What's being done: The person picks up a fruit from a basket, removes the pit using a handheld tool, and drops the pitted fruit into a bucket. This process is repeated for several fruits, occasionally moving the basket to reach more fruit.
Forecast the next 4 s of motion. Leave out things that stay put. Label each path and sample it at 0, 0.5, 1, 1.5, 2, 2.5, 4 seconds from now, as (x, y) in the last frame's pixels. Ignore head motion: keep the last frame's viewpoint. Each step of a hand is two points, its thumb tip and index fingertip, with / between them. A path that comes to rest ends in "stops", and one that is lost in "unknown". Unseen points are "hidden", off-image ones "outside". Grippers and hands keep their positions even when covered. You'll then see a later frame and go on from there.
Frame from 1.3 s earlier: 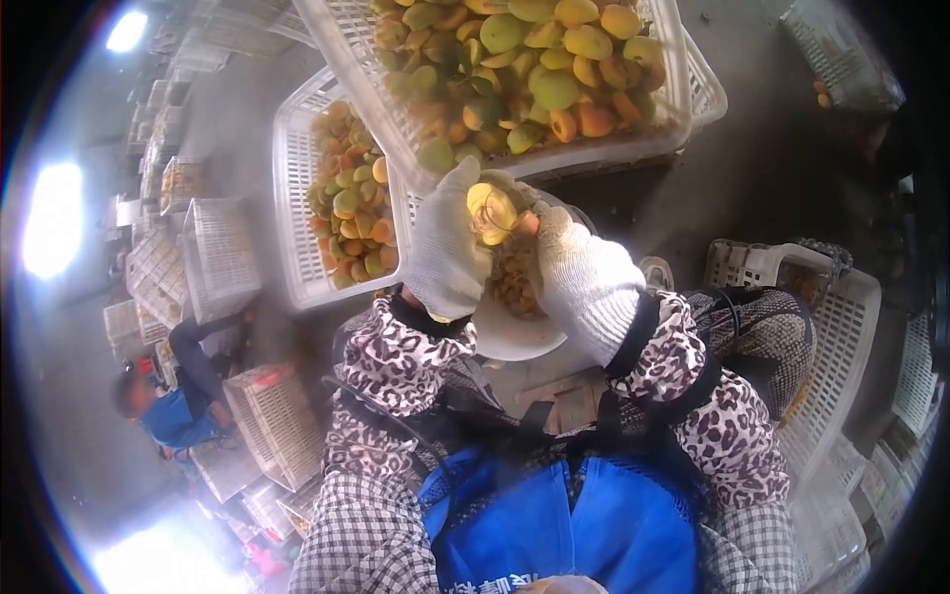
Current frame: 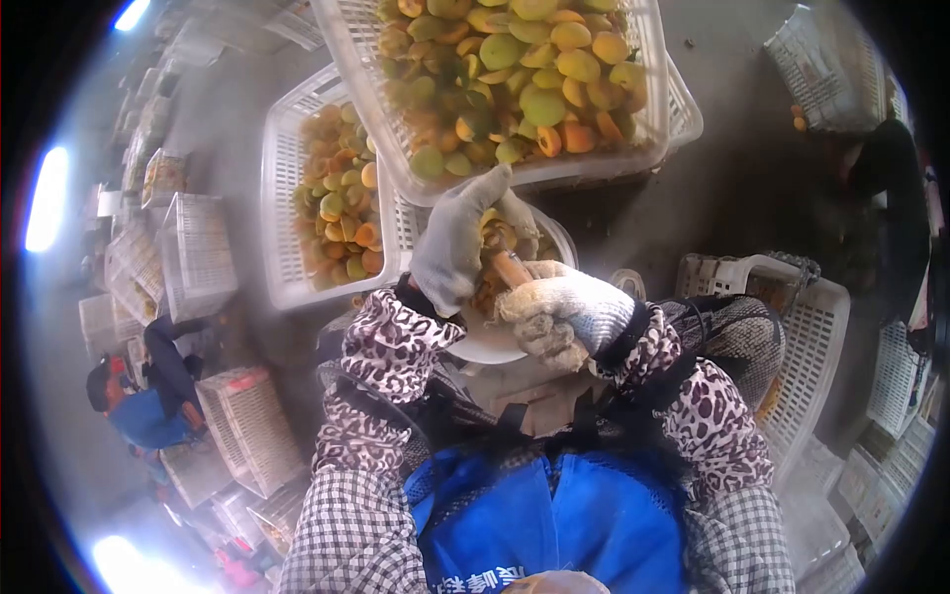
wooden-handled pitting tool: (509, 267) (534, 287) (536, 275) (524, 205) (513, 215) (513, 223) (497, 267)
orange peach half: hidden hidden hidden (477, 157) (478, 181) (476, 196) (478, 228)
left hand: (502, 172)/(518, 221) (377, 113)/(366, 98) (550, 80)/(532, 64) (455, 135)/(486, 129) (445, 155)/(477, 141) (448, 157)/(484, 148) (485, 178)/(501, 198)
right hand: (511, 298)/(509, 305) (544, 306)/(551, 295) (552, 285)/(562, 277) (523, 237)/(530, 204) (502, 244)/(511, 231) (506, 250)/(526, 232) (494, 308)/(488, 314)

